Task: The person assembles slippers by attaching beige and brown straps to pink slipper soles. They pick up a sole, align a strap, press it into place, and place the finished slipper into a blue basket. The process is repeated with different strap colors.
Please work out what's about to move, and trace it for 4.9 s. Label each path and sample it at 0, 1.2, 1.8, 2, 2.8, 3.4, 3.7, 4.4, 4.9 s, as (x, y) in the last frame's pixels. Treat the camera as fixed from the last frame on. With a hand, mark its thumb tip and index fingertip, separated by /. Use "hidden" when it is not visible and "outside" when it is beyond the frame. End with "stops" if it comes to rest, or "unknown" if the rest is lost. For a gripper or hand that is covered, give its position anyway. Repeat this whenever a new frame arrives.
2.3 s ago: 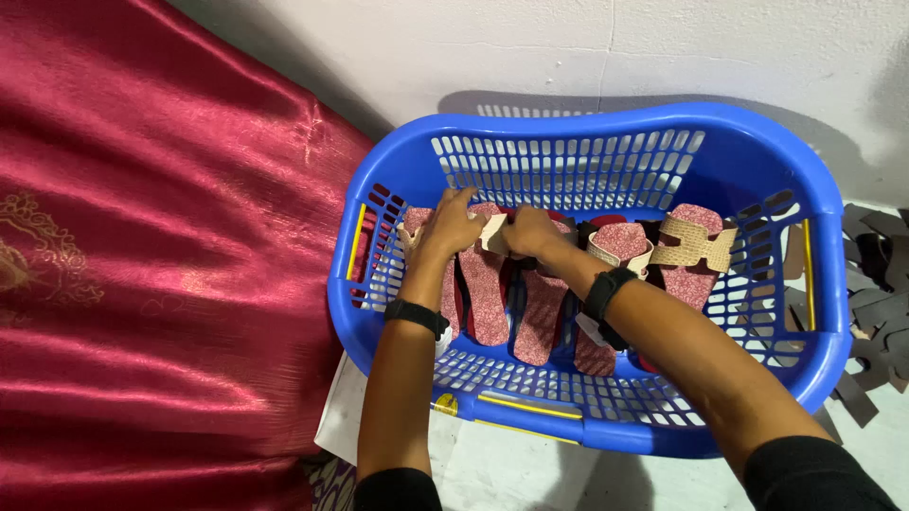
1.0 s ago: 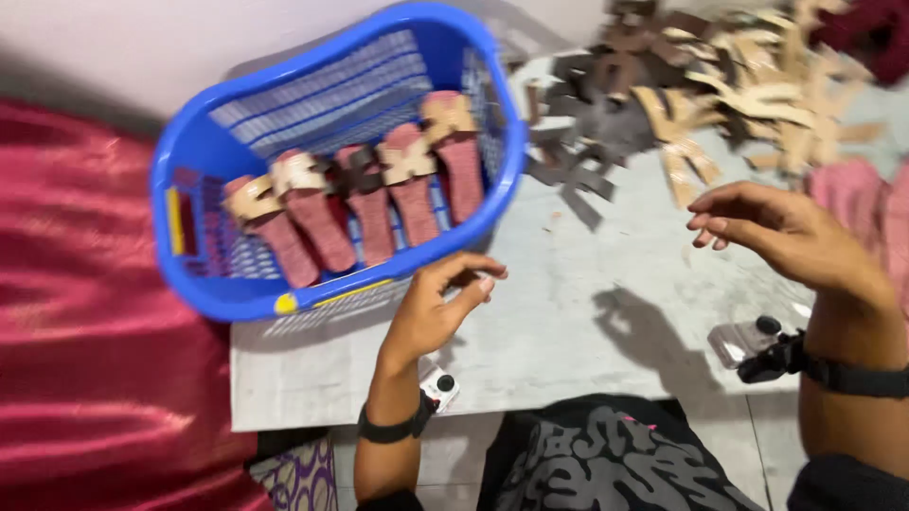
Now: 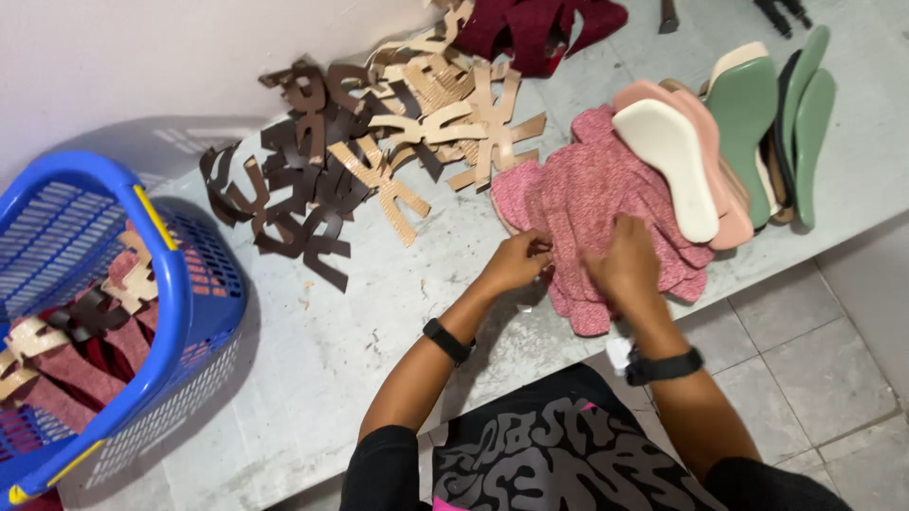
pink speckled slipper sole: (585, 241) (315, 328) (290, 335) (294, 331) (311, 326) (316, 316) (314, 315) (306, 317) (307, 320)
beige textured H-shaped strap: hidden hidden hidden hidden hidden (487, 133) (498, 145) (492, 162) (371, 229)
left hand: (548, 253)/(549, 241) (294, 315)/(312, 295) (281, 323)/(294, 311) (285, 319)/(299, 309) (303, 313)/(317, 304) (311, 305)/(325, 301) (311, 307)/(323, 302) (302, 309)/(316, 303) (304, 318)/(311, 303)
right hand: (587, 247)/(614, 218) (341, 343)/(343, 316) (428, 139)/(430, 129) (417, 129)/(414, 112) (427, 148)/(422, 135) (470, 109)/(479, 79) (482, 132)/(482, 110) (480, 156)/(478, 151) (399, 202)/(408, 207)

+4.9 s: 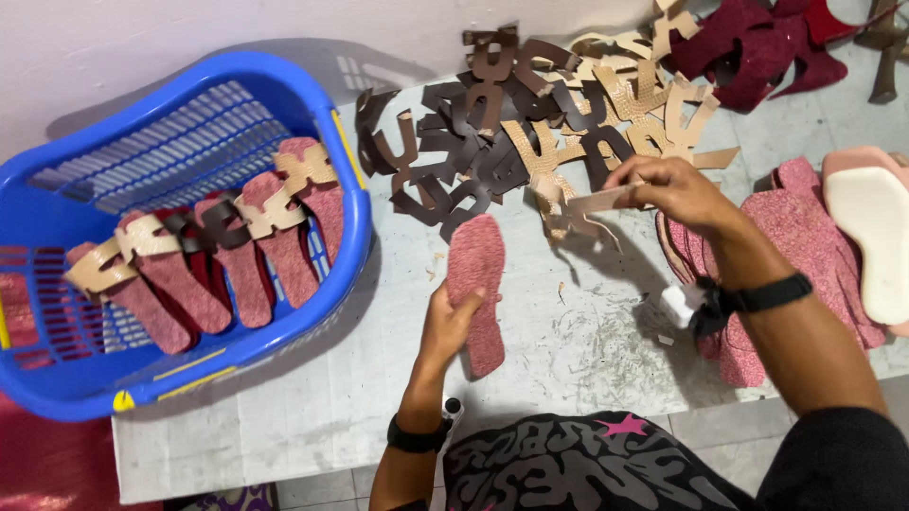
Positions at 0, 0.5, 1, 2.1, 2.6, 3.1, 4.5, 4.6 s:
pink speckled slipper sole: (477, 294) (494, 339) (478, 367) (478, 377) (489, 352) (487, 353) (521, 351) (525, 354)
beige textured H-shaped strap: (579, 216) (574, 292) (558, 333) (474, 333) (484, 326) (480, 329) (535, 318) (537, 322)
left hand: (479, 291)/(481, 276) (505, 348)/(507, 331) (486, 377)/(489, 358) (465, 352)/(477, 325) (475, 332)/(483, 313) (470, 336)/(476, 315) (518, 353)/(520, 325) (509, 336)/(521, 321)
right hand: (627, 195)/(640, 204) (611, 255)/(603, 272) (581, 295)/(564, 308) (483, 330)/(465, 308) (544, 364)/(539, 352) (532, 363)/(528, 352) (544, 339)/(548, 331) (553, 342)/(555, 332)

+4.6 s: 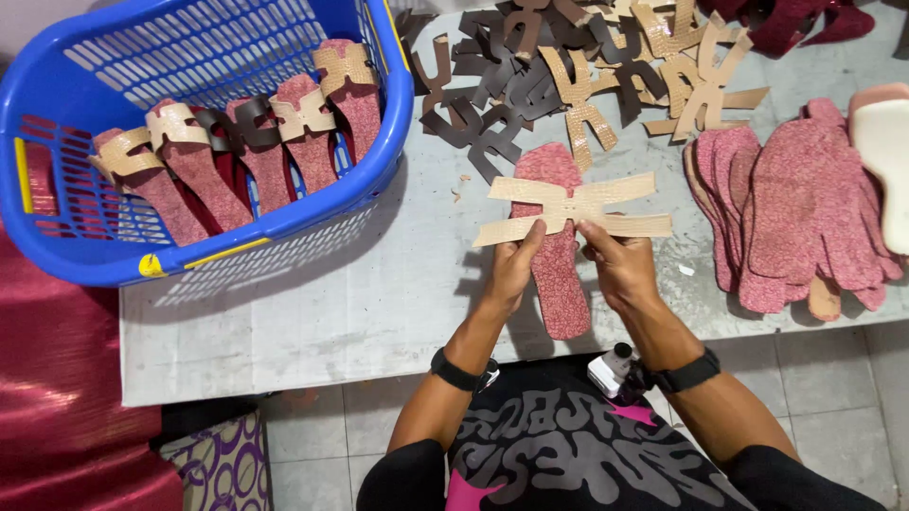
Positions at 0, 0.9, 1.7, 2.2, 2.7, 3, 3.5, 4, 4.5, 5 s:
pink speckled slipper sole: (555, 241) (639, 227) (696, 243) (699, 242) (713, 253) (720, 267) (715, 266) (710, 264) (706, 263) (687, 267)
beige textured H-shaped strap: (570, 209) (661, 184) (727, 205) (729, 199) (757, 202) (741, 223) (734, 226) (734, 225) (730, 225) (711, 233)
left hand: (541, 223)/(552, 214) (638, 200)/(633, 195) (705, 228)/(691, 217) (712, 221)/(696, 213) (719, 187)/(702, 161) (721, 210)/(702, 178) (703, 212)/(690, 188) (706, 221)/(699, 193) (705, 220)/(697, 195) (689, 214)/(681, 196)
right hand: (585, 224)/(587, 217) (732, 229)/(726, 217) (732, 210)/(731, 150) (727, 213)/(730, 152) (731, 229)/(728, 177) (734, 234)/(723, 201) (733, 223)/(721, 200) (736, 217)/(726, 195) (731, 215)/(721, 200) (721, 204)/(702, 210)

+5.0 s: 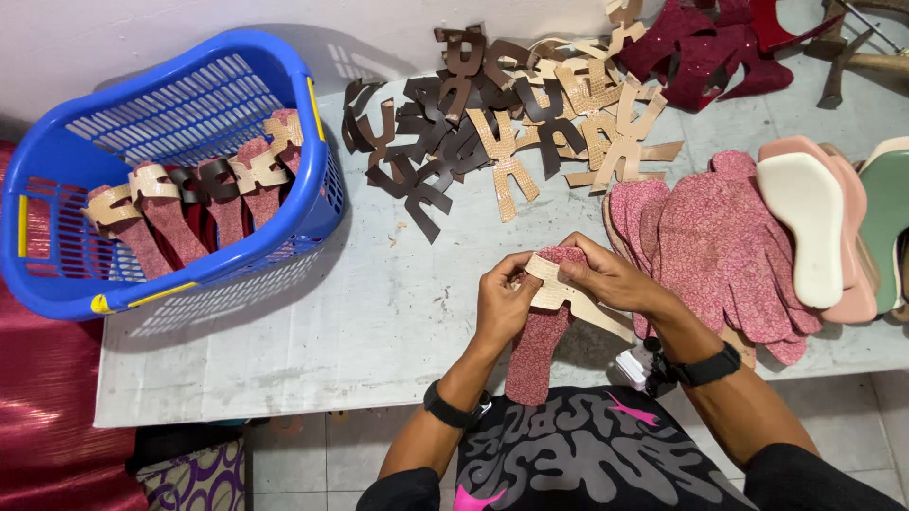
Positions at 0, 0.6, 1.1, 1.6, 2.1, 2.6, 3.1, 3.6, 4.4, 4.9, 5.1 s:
pink speckled slipper sole: (541, 322) (521, 322) (459, 292) (417, 294) (363, 294) (342, 310) (363, 322) (346, 311) (379, 324) (394, 318) (400, 321)
beige textured H-shaped strap: (562, 291) (543, 296) (476, 277) (432, 297) (383, 328) (357, 338) (364, 334) (360, 333) (387, 323) (407, 310) (412, 309)
left hand: (542, 273)/(539, 256) (519, 277)/(519, 269) (449, 264)/(446, 260) (395, 293)/(404, 285) (363, 314)/(362, 317) (351, 326)/(339, 323) (354, 318)/(352, 314) (351, 319)/(343, 323) (371, 306)/(381, 294) (389, 286)/(391, 276) (398, 289)/(400, 277)
right hand: (564, 265)/(559, 268) (548, 265)/(537, 270) (499, 248)/(512, 232) (456, 272)/(457, 248) (411, 318)/(398, 306) (379, 336)/(363, 323) (375, 327)/(366, 312) (373, 333)/(361, 313) (389, 313)/(400, 304) (416, 273)/(412, 276) (425, 291)/(419, 288)

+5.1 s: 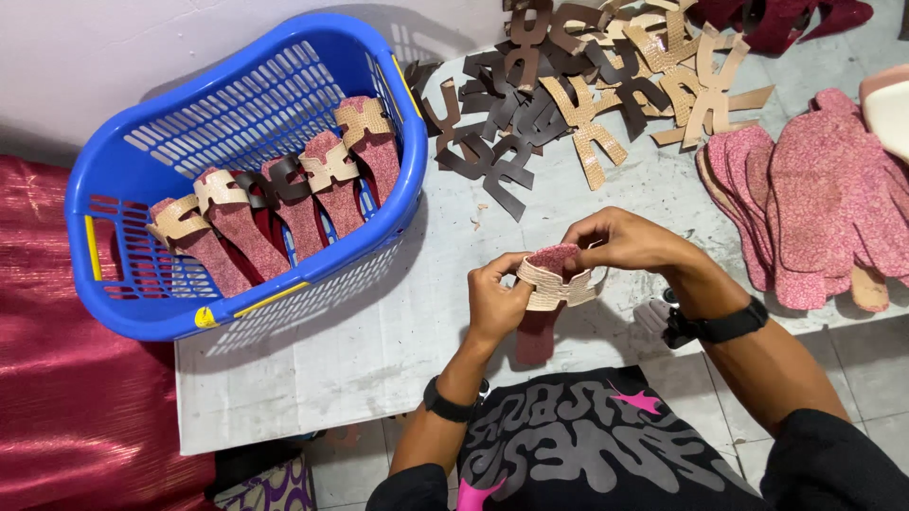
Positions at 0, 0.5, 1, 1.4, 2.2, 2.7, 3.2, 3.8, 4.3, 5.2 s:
pink speckled slipper sole: (544, 301) (569, 305) (576, 328) (565, 320) (563, 336) (570, 336) (571, 325) (571, 318) (571, 315) (535, 283)
beige textured H-shaped strap: (557, 287) (575, 281) (559, 297) (526, 292) (519, 302) (524, 302) (522, 295) (533, 295) (531, 294) (506, 269)
left hand: (539, 267)/(537, 255) (526, 277)/(545, 254) (548, 284)/(548, 279) (500, 284)/(510, 271) (502, 290)/(510, 277) (505, 287)/(513, 278) (506, 283)/(513, 276) (522, 283)/(526, 275) (515, 282)/(521, 274) (488, 261)/(496, 252)
right hand: (571, 267)/(560, 265) (582, 253)/(576, 259) (555, 267)/(550, 246) (588, 269)/(578, 238) (569, 298)/(552, 275) (574, 308)/(555, 284) (568, 299)/(552, 278) (567, 304)/(560, 300) (563, 305)/(551, 290) (542, 274)/(538, 246)

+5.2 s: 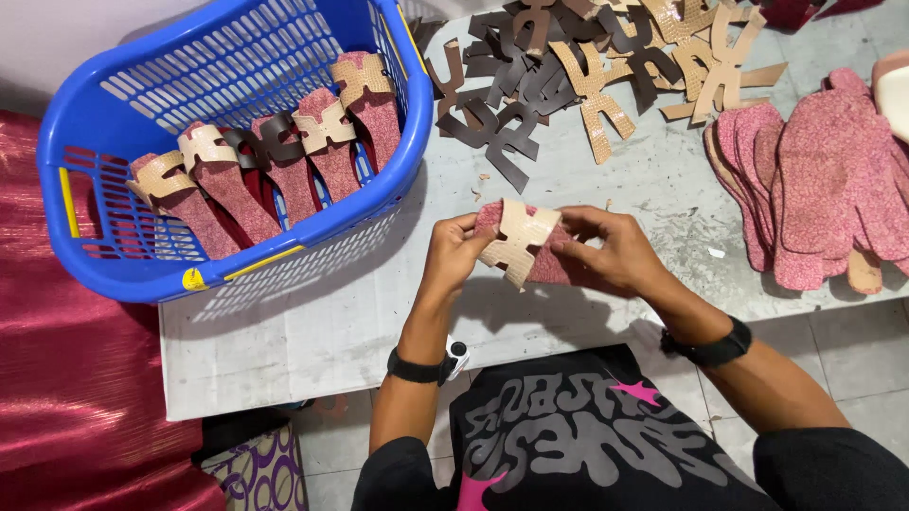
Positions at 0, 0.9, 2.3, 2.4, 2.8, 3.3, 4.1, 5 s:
pink speckled slipper sole: (548, 255) (572, 283) (637, 252) (640, 248) (650, 239) (663, 240) (665, 239) (677, 257)
beige textured H-shaped strap: (518, 240) (543, 253) (623, 204) (628, 200) (638, 193) (652, 194) (654, 199) (661, 208)
left hand: (500, 231)/(507, 222) (528, 238)/(530, 234) (577, 211)/(584, 201) (591, 212)/(591, 194) (624, 242)/(603, 223) (636, 236)/(616, 222) (642, 234)/(636, 224) (631, 219)/(627, 196)
right hand: (556, 246)/(553, 217) (570, 262)/(559, 253) (632, 209)/(628, 186) (636, 205)/(633, 181) (647, 193)/(645, 174) (673, 182)/(664, 173) (681, 184)/(673, 175) (671, 208)/(663, 189)

